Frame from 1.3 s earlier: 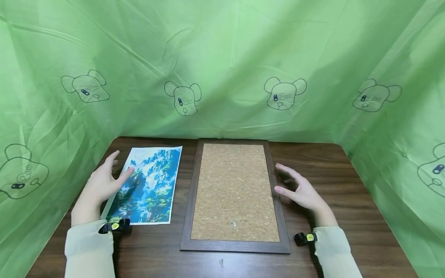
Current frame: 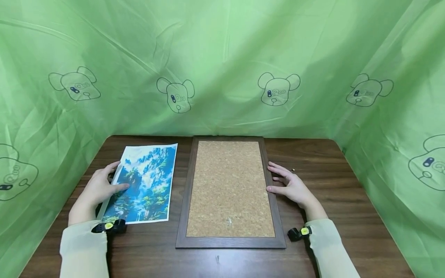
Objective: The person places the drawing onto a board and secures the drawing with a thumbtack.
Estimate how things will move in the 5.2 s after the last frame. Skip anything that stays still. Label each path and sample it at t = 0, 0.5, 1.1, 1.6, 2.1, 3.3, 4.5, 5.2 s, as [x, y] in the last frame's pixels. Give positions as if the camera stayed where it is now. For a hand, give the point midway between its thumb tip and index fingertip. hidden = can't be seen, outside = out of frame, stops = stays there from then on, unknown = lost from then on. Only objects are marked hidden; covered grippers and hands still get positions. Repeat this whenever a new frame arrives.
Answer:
blue landscape drawing: [141, 182] [143, 180] [140, 176] [137, 170] [153, 173] [217, 176] [232, 185] [232, 184]
left hand: [120, 174] [120, 174] [110, 168] [108, 167] [125, 167] [190, 165] [200, 175] [201, 176]

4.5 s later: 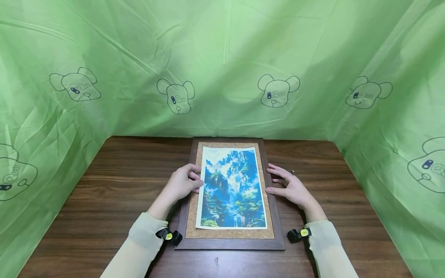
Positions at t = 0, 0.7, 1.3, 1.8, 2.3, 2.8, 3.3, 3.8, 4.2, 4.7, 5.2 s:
right hand: [266, 181] [266, 181] [266, 181] [266, 181] [266, 181] [266, 181] [266, 181] [266, 181] [266, 181] [268, 179] [293, 168]

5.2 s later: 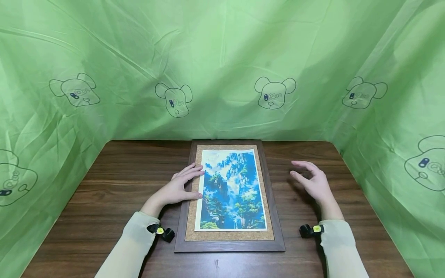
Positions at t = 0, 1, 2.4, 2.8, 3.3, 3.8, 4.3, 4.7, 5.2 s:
small thumbtack: [292, 172] [292, 172] [291, 173] [294, 171] [294, 171] [294, 171] [293, 171] [292, 170] [284, 166]

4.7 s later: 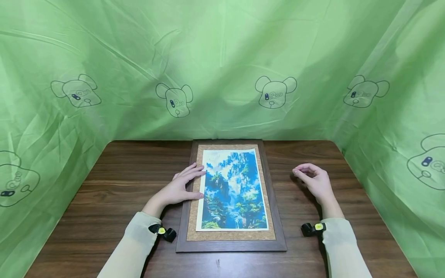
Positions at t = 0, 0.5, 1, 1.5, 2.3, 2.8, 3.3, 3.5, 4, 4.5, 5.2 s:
small thumbtack: [293, 170] [285, 165] [256, 148] [234, 147] [229, 151] stops
right hand: [296, 171] [287, 165] [257, 148] [234, 147] [228, 153] stops

